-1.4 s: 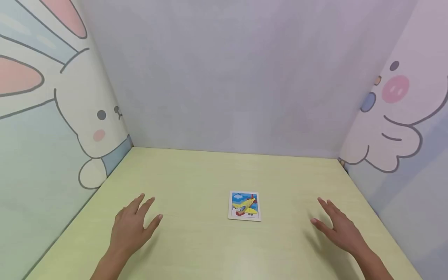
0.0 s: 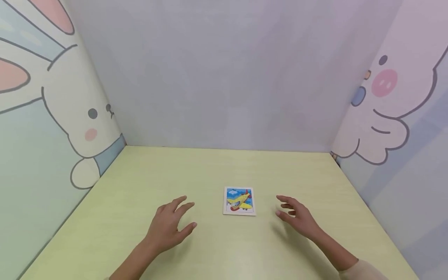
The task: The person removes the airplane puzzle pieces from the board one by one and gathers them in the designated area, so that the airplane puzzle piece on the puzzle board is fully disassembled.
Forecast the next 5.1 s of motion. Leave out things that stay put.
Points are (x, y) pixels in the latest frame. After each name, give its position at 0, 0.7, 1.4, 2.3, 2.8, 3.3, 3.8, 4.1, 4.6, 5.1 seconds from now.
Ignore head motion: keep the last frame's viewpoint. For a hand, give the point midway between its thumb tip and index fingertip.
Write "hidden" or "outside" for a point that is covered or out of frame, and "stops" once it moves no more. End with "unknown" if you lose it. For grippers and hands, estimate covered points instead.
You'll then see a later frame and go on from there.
left hand: (193, 218) (211, 217) (228, 213) (243, 218) stops
right hand: (279, 207) (272, 198) (258, 190) (245, 182) (237, 187) (234, 192) stops

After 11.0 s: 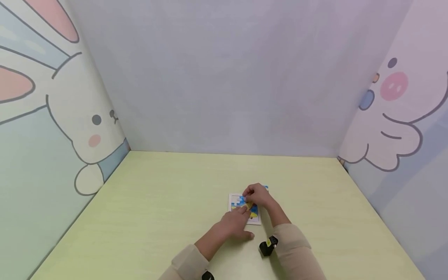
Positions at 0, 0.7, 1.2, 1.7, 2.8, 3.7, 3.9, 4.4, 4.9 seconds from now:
blue sky puzzle piece: (243, 199) (242, 199) (242, 198) (244, 197) (249, 192) (274, 190) (279, 189) stops
right hand: (245, 200) (245, 200) (244, 199) (245, 197) (252, 192) (278, 189) (282, 189) stops

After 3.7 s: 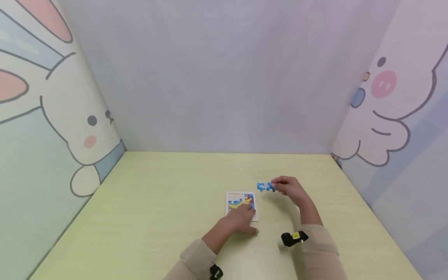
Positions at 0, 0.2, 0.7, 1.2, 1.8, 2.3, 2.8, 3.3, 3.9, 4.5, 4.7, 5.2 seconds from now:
right hand: (274, 186) (278, 186) (281, 186) (279, 186) (282, 183) (282, 186) (270, 190) (259, 193) (254, 197) stops

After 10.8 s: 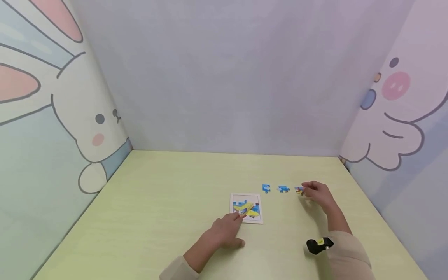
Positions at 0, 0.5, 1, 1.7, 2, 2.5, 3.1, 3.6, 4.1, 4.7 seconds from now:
right hand: (306, 188) (300, 191) (295, 193) (279, 192) (272, 193) (259, 197) (243, 204) (241, 208) (241, 208) (244, 204)

